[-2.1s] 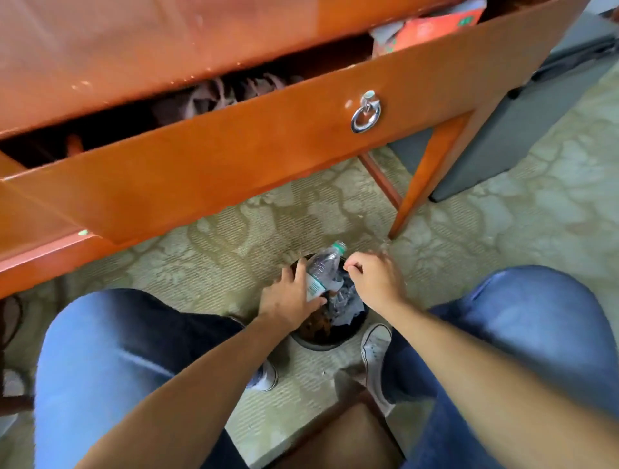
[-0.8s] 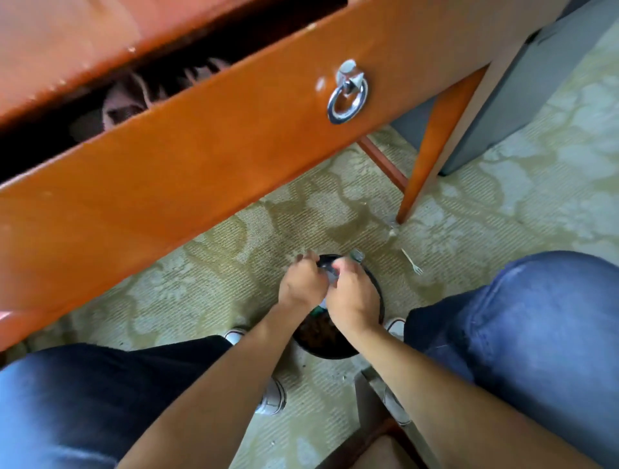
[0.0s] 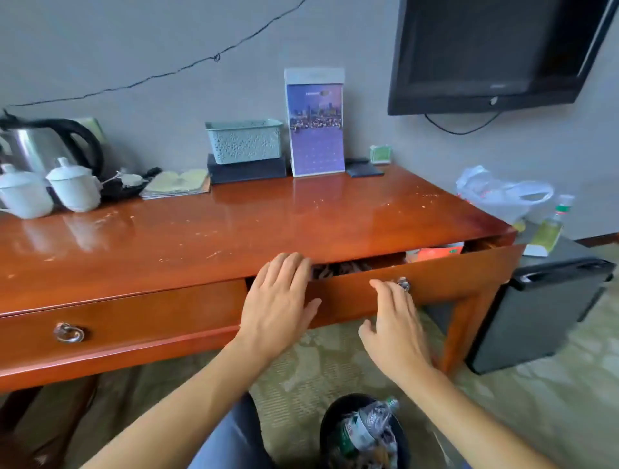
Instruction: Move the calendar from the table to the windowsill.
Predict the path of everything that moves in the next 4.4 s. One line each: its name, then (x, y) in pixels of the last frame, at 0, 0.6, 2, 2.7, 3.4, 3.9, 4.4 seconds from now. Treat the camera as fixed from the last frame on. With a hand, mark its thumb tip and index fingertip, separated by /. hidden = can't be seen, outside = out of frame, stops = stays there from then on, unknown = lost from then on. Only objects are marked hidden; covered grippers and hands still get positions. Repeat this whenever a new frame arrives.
wooden drawer with ring pull: (392, 288) (386, 279) (402, 181) stops
purple desk calendar: (315, 123) (315, 123) (315, 123) (315, 123) (318, 121) (331, 70) (340, 5)
left hand: (314, 296)/(302, 262) (299, 283)/(268, 268) (302, 133)/(282, 132) (302, 87)/(291, 91) (290, 92)/(291, 97) (299, 32)/(300, 40) outside
right hand: (364, 321)/(373, 279) (323, 287)/(332, 236) (340, 134)/(343, 143) (359, 89)/(362, 87) (342, 96)/(338, 95) (360, 34)/(355, 42) outside

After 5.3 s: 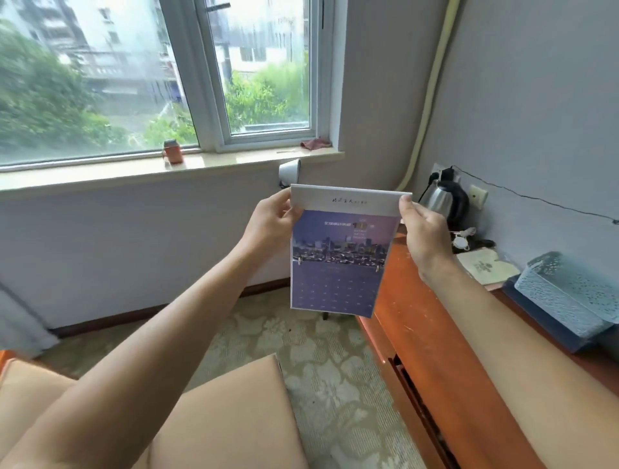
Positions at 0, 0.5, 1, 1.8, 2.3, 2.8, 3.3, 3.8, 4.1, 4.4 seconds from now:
purple desk calendar: (341, 251) (163, 240) (52, 246) (143, 254) (298, 237) (323, 220) (313, 185) (284, 134) (276, 116) (268, 106)
left hand: (303, 201)/(315, 191) (116, 191)/(129, 180) outside (101, 202)/(114, 188) (251, 195)/(259, 179) (281, 177)/(287, 163) (278, 152)/(287, 148) (254, 91)/(255, 111) (241, 83)/(247, 91) (235, 68)/(242, 76)
right hand: (405, 197)/(389, 213) (212, 177)/(218, 187) (101, 179)/(123, 186) (195, 191)/(209, 198) (348, 174)/(337, 185) (370, 159)/(360, 169) (345, 137)/(342, 144) (304, 93)/(307, 114) (293, 77)/(293, 86) (285, 69)/(281, 78)

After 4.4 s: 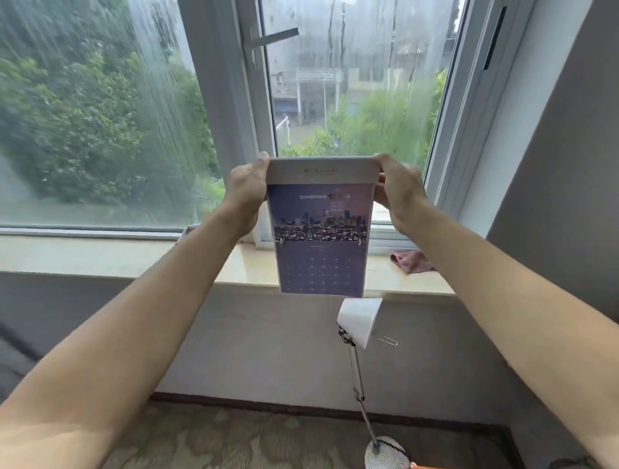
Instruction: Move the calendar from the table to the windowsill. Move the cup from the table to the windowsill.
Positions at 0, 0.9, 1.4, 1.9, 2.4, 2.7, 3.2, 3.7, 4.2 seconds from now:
purple desk calendar: (322, 228) (298, 217) (295, 213) (300, 210) stops
left hand: (266, 154)/(278, 169) (270, 175)/(274, 173) (260, 180)/(256, 168) (393, 274)/(403, 247) outside outside outside outside outside
right hand: (373, 157)/(364, 170) (332, 167)/(329, 173) (333, 176)/(348, 166) (440, 290)/(466, 276) outside outside outside outside outside

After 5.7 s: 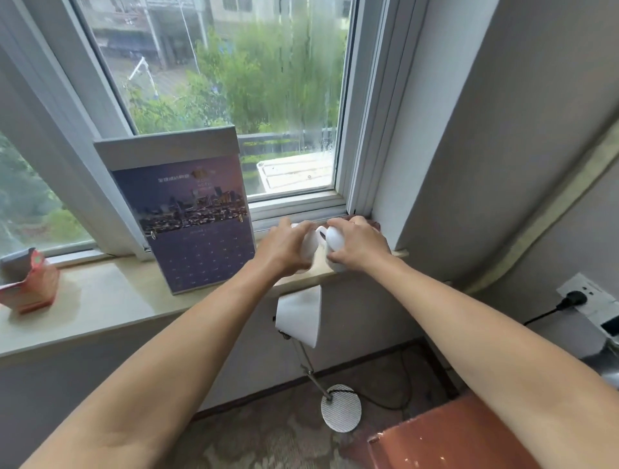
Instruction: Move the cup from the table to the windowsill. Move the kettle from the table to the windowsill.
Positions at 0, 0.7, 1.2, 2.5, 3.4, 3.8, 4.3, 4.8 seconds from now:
white lidded cup: (306, 243) (286, 236) (279, 242) stops
white lidded cup: (338, 241) (315, 236) (321, 242) stops
steel electric kettle: outside outside outside outside outside (597, 373) (376, 338) (99, 381)
left hand: (311, 260)/(313, 225) (291, 251)/(290, 217) (307, 251)/(299, 193) (604, 423)/(603, 375) (591, 407)/(602, 359) (599, 404)/(584, 339) (384, 388)/(350, 309) (59, 453)/outside
right hand: (327, 255)/(327, 224) (307, 250)/(310, 203) (319, 253)/(342, 205) outside outside outside (434, 359)/(431, 343) (141, 368)/(126, 357)

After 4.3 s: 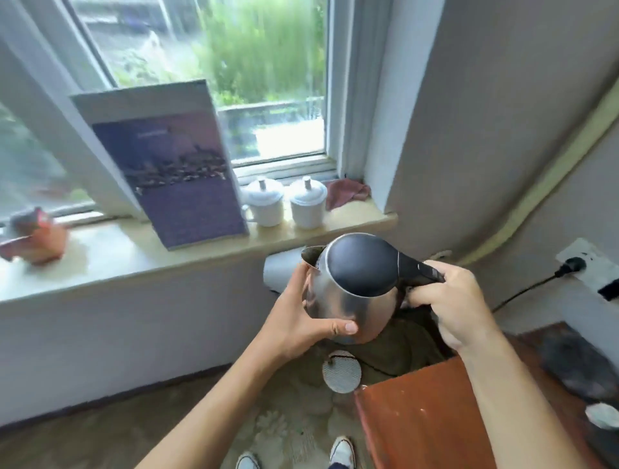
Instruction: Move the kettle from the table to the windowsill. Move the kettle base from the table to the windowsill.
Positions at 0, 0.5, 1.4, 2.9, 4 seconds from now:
steel electric kettle: (356, 288) (126, 305) (112, 227) hidden hidden
left hand: (354, 328)/(329, 258) (67, 360)/(17, 308) (66, 245)/(59, 207) (452, 361)/(455, 312) (507, 335)/(509, 337)
right hand: (404, 304)/(405, 291) (136, 300)/(122, 287) (116, 208)/(109, 196) (475, 373)/(512, 348) (582, 363)/(592, 362)

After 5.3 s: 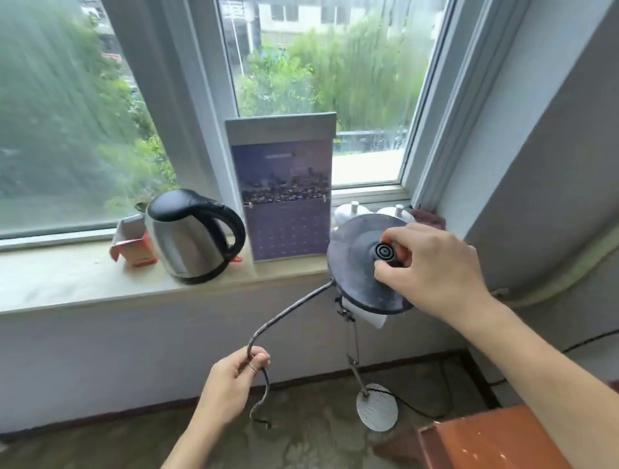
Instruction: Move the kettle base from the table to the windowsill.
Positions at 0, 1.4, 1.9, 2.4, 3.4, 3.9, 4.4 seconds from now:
round black kettle base with cord: (377, 263) (76, 275) (15, 264) outside (48, 282) (43, 266) (62, 256)
left hand: (264, 359)/(269, 363) outside outside outside outside (61, 279)/(63, 256) (93, 282)/(77, 255)
right hand: (381, 263)/(387, 254) (125, 271)/(129, 274) (116, 276)/(121, 277) (68, 245)/(89, 240) (69, 278)/(83, 276) (80, 262)/(88, 255) (149, 256)/(153, 247)

